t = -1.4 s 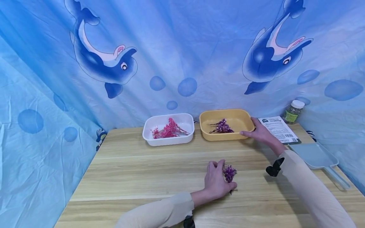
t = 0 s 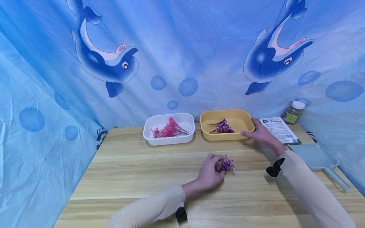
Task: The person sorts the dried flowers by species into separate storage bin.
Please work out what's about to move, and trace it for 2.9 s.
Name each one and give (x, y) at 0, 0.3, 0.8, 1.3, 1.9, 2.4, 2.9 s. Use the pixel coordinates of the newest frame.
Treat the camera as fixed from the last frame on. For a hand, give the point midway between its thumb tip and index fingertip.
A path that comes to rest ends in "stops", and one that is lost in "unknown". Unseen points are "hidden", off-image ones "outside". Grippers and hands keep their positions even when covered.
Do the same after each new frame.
purple dried flower sprig: (226, 165) (225, 158) (222, 144) (218, 121) (217, 117) (216, 116) (220, 123)
left hand: (222, 167) (221, 160) (218, 144) (213, 121) (212, 115) stops

